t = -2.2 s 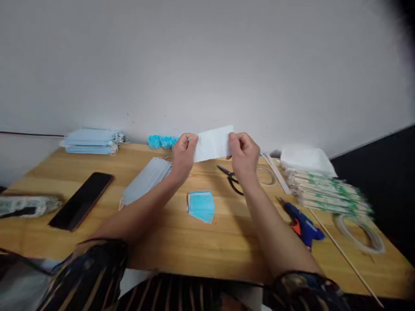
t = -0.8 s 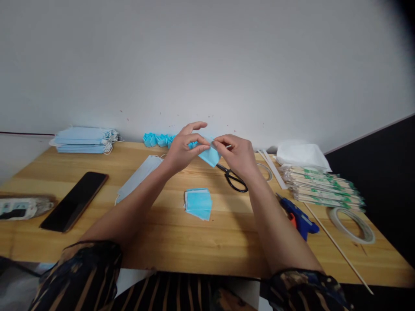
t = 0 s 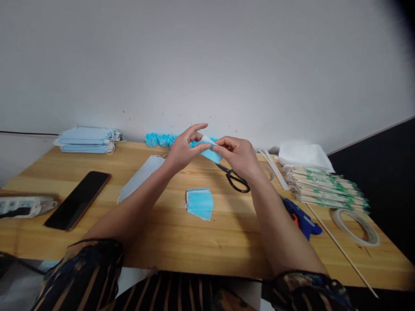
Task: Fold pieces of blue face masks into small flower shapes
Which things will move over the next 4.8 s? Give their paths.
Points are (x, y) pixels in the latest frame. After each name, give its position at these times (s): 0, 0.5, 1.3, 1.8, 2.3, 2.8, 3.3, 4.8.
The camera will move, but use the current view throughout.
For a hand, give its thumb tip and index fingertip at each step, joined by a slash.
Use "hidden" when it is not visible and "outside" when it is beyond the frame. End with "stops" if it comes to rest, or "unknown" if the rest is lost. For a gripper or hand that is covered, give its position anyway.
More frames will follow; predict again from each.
light blue mask piece: (209, 150) (208, 152) (212, 144) (212, 142) (207, 139) (213, 146) (214, 146) (201, 137)
left hand: (210, 146)/(208, 129) (209, 142)/(204, 147) (214, 147)/(210, 146) (214, 142)/(215, 147) (206, 137)/(201, 144) (211, 142)/(205, 147) (209, 140)/(206, 147) (200, 135)/(194, 141)
right hand: (213, 146)/(213, 152) (210, 149)/(210, 151) (219, 140)/(219, 146) (217, 142)/(215, 146) (208, 147)/(203, 147) (210, 145)/(213, 130) (211, 145)/(215, 129) (232, 160)/(230, 152)

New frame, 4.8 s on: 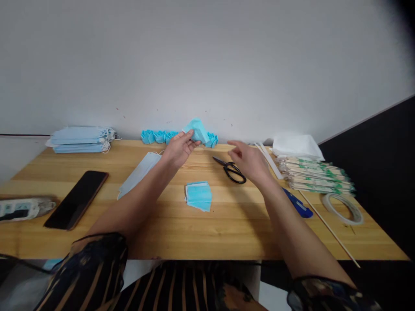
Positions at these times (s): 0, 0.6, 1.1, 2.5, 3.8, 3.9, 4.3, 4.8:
light blue mask piece: (197, 131) (191, 130) (191, 132) (198, 137) stops
black scissors: (230, 169) (232, 149) (219, 162) (217, 166) stops
left hand: (197, 129)/(190, 135) (189, 130)/(186, 133) (188, 131)/(186, 135) (199, 135)/(197, 140) stops
right hand: (229, 153)/(227, 145) (222, 150)/(223, 140) (221, 155)/(207, 156) (220, 156)/(206, 159) (219, 154)/(207, 160) stops

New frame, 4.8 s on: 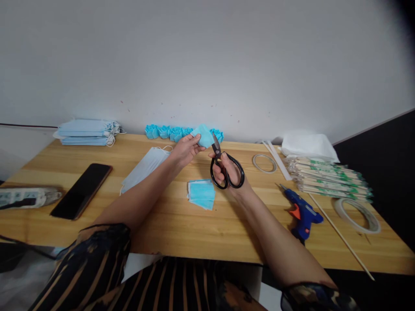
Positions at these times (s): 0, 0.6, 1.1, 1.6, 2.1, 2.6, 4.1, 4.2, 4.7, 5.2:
light blue mask piece: (204, 136) (204, 135) (202, 135) (202, 135) (206, 140) (207, 140) (204, 140) (203, 139) (205, 142) (207, 144)
left hand: (203, 133)/(202, 136) (204, 130)/(200, 136) (204, 131)/(202, 135) (204, 131)/(202, 136) (208, 137)/(205, 140) (209, 137)/(206, 139) (207, 136)/(205, 140) (207, 135)/(204, 140) (209, 139)/(206, 143) (211, 140)/(208, 143)
right hand: (222, 151)/(209, 157) (221, 151)/(210, 157) (228, 152)/(208, 150) (226, 152)/(207, 146) (225, 151)/(210, 145) (225, 151)/(213, 145) (222, 153)/(207, 149) (222, 153)/(206, 150) (222, 153)/(207, 147) (224, 152)/(212, 146)

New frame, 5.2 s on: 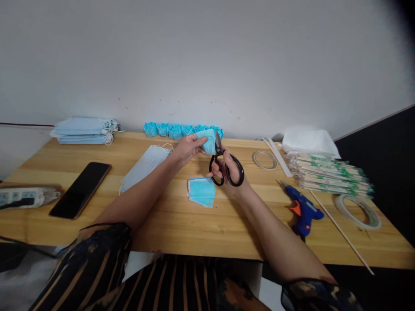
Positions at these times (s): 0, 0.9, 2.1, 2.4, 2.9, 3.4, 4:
left hand: (212, 138)/(208, 141) (211, 137)/(208, 141) (205, 132)/(202, 136) (205, 131)/(202, 137) (208, 134)/(205, 141) (210, 140)/(207, 145) (211, 140)/(208, 145)

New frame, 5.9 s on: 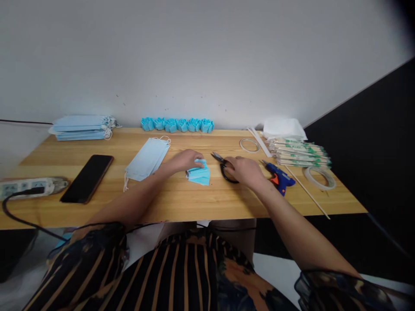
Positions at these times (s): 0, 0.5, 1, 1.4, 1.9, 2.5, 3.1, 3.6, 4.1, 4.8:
thin white tape roll: (250, 145) (250, 145) (250, 145) (250, 145) (250, 145) (233, 147) (234, 145) (234, 137) (234, 129) (225, 139)
left hand: (203, 166)/(200, 165) (204, 162)/(201, 164) (202, 154)/(204, 152) (201, 157)/(204, 153) (201, 156)/(203, 154) (208, 140)/(214, 136) (226, 152)/(223, 153) (227, 141)/(219, 141) (221, 136)/(220, 138) (215, 147)/(213, 150)
right hand: (229, 165)/(228, 160) (249, 153)/(245, 154) (221, 156)/(216, 154) (222, 163)/(217, 159) (248, 163)/(243, 160) (236, 150)/(233, 152) (233, 147)/(227, 151) (234, 141)/(228, 143) (233, 138)/(226, 140) (223, 146)/(219, 147)

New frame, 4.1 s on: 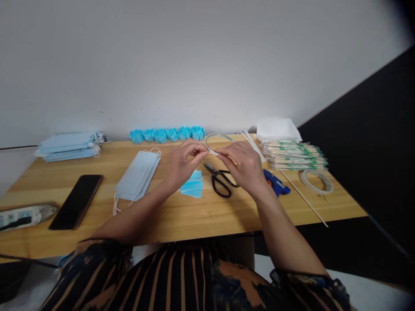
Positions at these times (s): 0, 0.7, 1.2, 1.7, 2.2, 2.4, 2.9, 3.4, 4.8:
black scissors: (220, 180) (220, 180) (218, 179) (233, 167) (217, 142) (219, 148) (219, 147) (205, 166) (205, 166)
thin white tape roll: (219, 144) (210, 155) (198, 154) (193, 152) (196, 154) (199, 154) (197, 151) (187, 144) (199, 150)
left hand: (206, 152)/(206, 153) (202, 163)/(200, 166) (189, 151)/(188, 155) (181, 151)/(181, 153) (185, 152)/(184, 155) (188, 153)/(186, 157) (188, 152)/(186, 157) (180, 147)/(178, 152) (190, 153)/(189, 157)
right hand: (218, 154)/(213, 154) (210, 162)/(206, 162) (222, 171)/(221, 165) (225, 172)/(227, 159) (205, 148)/(213, 136) (206, 151)/(213, 141) (209, 147)/(214, 140) (201, 162)/(192, 168) (201, 159)/(195, 168)

